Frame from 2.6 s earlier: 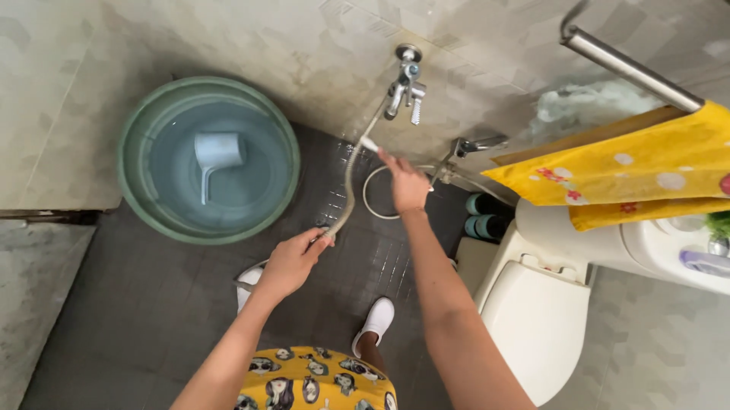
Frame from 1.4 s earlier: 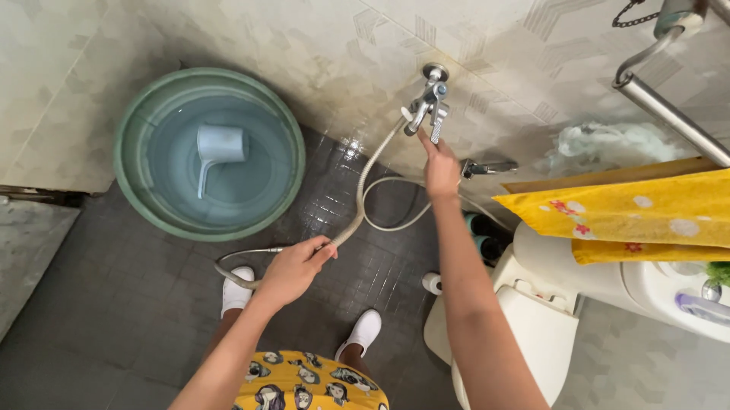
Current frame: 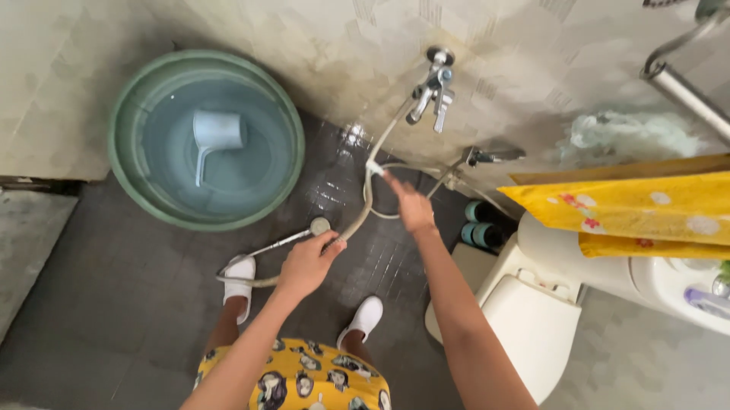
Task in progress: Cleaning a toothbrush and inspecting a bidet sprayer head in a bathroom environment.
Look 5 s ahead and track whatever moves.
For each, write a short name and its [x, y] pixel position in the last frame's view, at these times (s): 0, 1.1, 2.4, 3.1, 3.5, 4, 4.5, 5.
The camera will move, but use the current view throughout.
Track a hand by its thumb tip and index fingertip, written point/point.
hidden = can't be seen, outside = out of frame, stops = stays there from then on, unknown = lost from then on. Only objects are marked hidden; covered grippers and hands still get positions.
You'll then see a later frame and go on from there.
red and white toothbrush: [384, 175] [376, 218] [351, 211] [359, 217] [345, 235] [334, 240] [342, 234] [359, 222]
chrome shower head with metal hose: [348, 232] [347, 232] [342, 226] [329, 223] [322, 227] [319, 225] [319, 225] [335, 233]
left hand: [344, 243]/[336, 237] [338, 241]/[338, 243] [331, 236]/[334, 250] [320, 221]/[326, 238] [319, 219]/[324, 238] [317, 215]/[307, 232] [324, 221]/[314, 233] [338, 228]/[336, 250]
right hand: [406, 202]/[386, 172] [378, 231]/[379, 213] [347, 219]/[351, 204] [362, 242]/[367, 215] [348, 252]/[353, 227] [339, 254]/[346, 228] [348, 252]/[358, 226] [357, 242]/[368, 217]

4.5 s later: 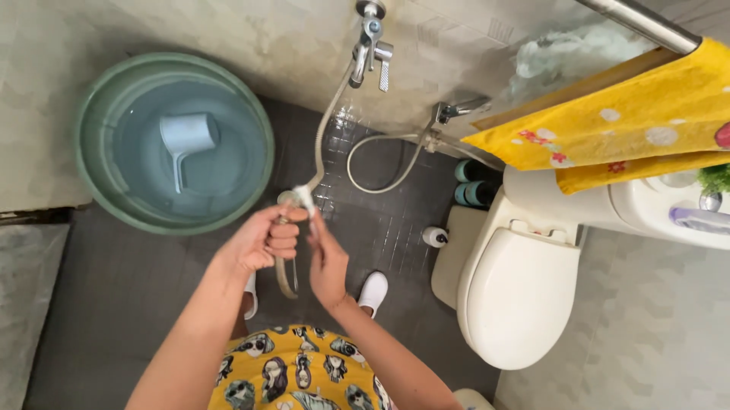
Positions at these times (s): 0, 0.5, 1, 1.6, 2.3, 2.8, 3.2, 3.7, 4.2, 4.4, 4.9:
red and white toothbrush: [311, 215] [331, 201] [326, 205] [314, 230] [344, 192] [342, 190] [324, 209] [322, 225] [362, 180] [332, 203] [319, 211]
chrome shower head with metal hose: [285, 211] [305, 216] [309, 207] [317, 208] [317, 195] [319, 191] [312, 201] [313, 209] [306, 203] [295, 207] [294, 205]
left hand: [290, 206]/[282, 219] [307, 211]/[309, 233] [308, 215]/[307, 221] [319, 207]/[317, 210] [318, 195]/[317, 189] [318, 191]/[317, 189] [304, 185]/[317, 201] [317, 157]/[312, 150] [294, 199]/[308, 219] [289, 195]/[293, 222] [293, 191]/[287, 217]
right hand: [321, 233]/[326, 205] [332, 222]/[339, 194] [323, 228]/[331, 200] [313, 223]/[314, 208] [347, 202]/[345, 177] [337, 205]/[341, 182] [318, 225]/[323, 201] [307, 225]/[304, 217] [359, 196]/[368, 173] [333, 227]/[333, 194] [328, 232]/[328, 197]

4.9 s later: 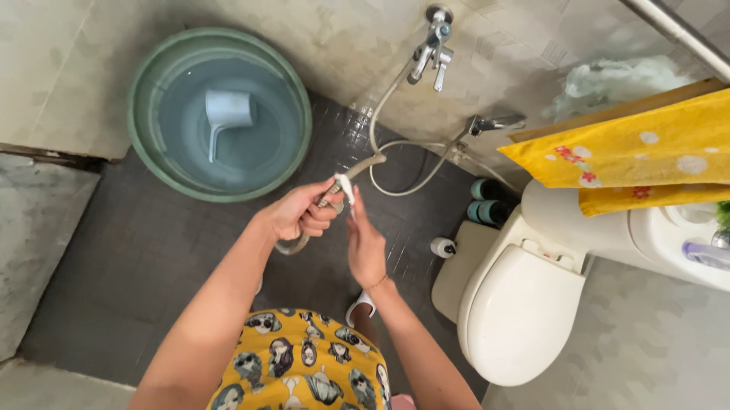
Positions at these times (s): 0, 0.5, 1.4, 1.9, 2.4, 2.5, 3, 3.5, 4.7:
red and white toothbrush: [351, 202] [372, 193] [365, 207] [362, 183] [374, 179] [369, 178] [366, 172] [367, 172] [374, 189]
chrome shower head with metal hose: [331, 191] [336, 200] [348, 190] [345, 181] [344, 166] [339, 165] [342, 149] [341, 151] [349, 158]
left hand: [332, 178]/[323, 202] [324, 142]/[363, 190] [355, 123]/[378, 158] [343, 172]/[345, 190] [345, 163]/[343, 166] [342, 160]/[342, 163] [348, 147]/[347, 150] [347, 143]/[347, 150] [349, 129]/[354, 138]
right hand: [355, 223]/[362, 189] [373, 222]/[377, 184] [338, 208]/[346, 197] [372, 194]/[375, 190] [380, 193]/[381, 186] [373, 195]/[376, 185] [371, 188]/[372, 179] [377, 189]/[379, 177] [371, 200]/[364, 187]

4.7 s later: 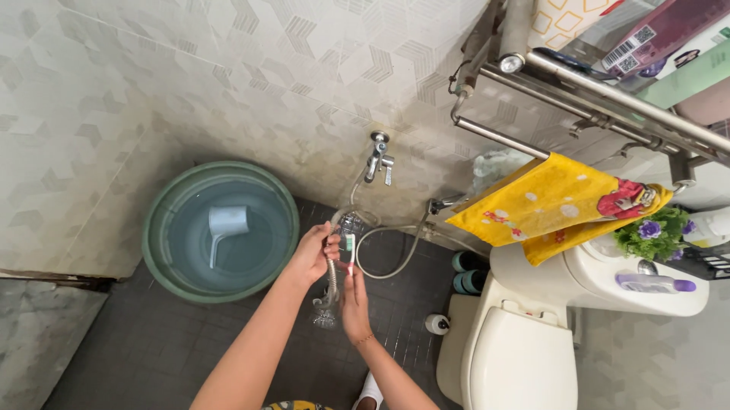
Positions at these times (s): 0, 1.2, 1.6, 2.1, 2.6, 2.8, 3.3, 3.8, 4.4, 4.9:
red and white toothbrush: [350, 265] [362, 242] [376, 240] [381, 239] [353, 245] [367, 239] [378, 240] [372, 260] [385, 251] [381, 249]
chrome shower head with metal hose: [330, 245] [338, 243] [333, 239] [331, 243] [334, 256] [342, 255] [333, 252] [345, 255] stops
left hand: [328, 223]/[332, 229] [335, 236]/[344, 242] [329, 235]/[337, 248] [329, 235]/[337, 251] [336, 250]/[340, 266] [335, 255]/[333, 276] [328, 262]/[321, 270] [348, 262]/[346, 267] [339, 252]/[334, 277] [337, 249]/[329, 273]
right hand: [349, 274]/[343, 265] [368, 253]/[371, 244] [372, 254]/[374, 247] [378, 250]/[380, 245] [353, 251]/[354, 229] [357, 251]/[358, 247] [382, 252]/[379, 233] [387, 274]/[383, 252] [382, 268]/[382, 244] [382, 266]/[383, 241]

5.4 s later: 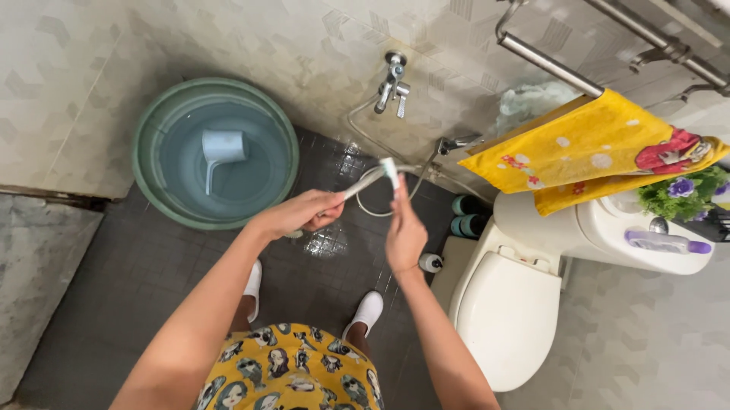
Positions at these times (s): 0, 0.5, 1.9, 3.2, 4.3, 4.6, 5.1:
red and white toothbrush: [396, 187] [397, 190] [379, 202] [342, 242] [432, 186] [464, 183] [502, 187]
chrome shower head with metal hose: [352, 191] [349, 199] [345, 203] [359, 186] [374, 239] [384, 239] [367, 231]
left hand: [341, 196]/[323, 215] [334, 202]/[335, 221] [339, 207]/[341, 225] [367, 174]/[381, 184] [316, 262]/[341, 226] [323, 247]/[324, 235] [298, 231]/[300, 221]
right hand: [398, 206]/[407, 178] [397, 208]/[403, 183] [382, 215]/[388, 189] [324, 258]/[336, 229] [429, 189]/[408, 195] [474, 174]/[450, 180] [519, 160]/[500, 163]

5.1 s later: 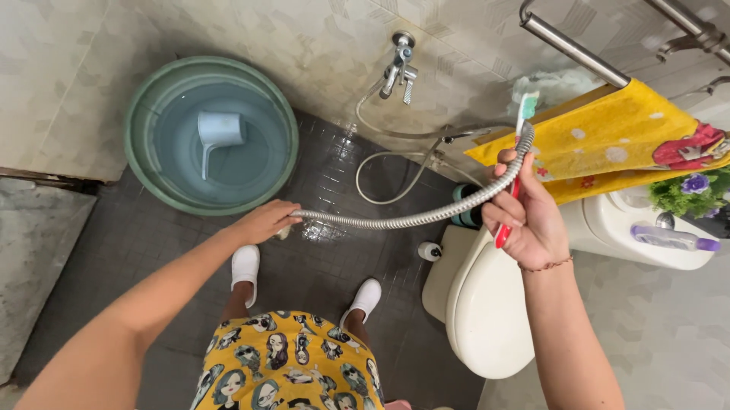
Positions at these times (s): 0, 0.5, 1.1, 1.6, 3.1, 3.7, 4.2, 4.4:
red and white toothbrush: [514, 182] [446, 194] [367, 220] [366, 212] [387, 179] [362, 209] [345, 232] [353, 229]
chrome shower head with metal hose: [371, 223] [271, 202] [335, 238] [348, 240] [334, 229] [329, 233] [331, 232] [329, 223]
left hand: [297, 222]/[299, 211] [267, 163]/[274, 174] [345, 154]/[347, 168] [350, 161]/[366, 173] [343, 157]/[379, 183] [324, 144]/[382, 164] [350, 153]/[355, 160] [343, 157]/[338, 166]
right hand: [533, 155]/[514, 157] [454, 173]/[438, 175] [352, 235]/[351, 213] [346, 224]/[352, 210] [404, 201]/[391, 172] [387, 230]/[369, 209] [371, 244]/[344, 224] [381, 248]/[353, 221]

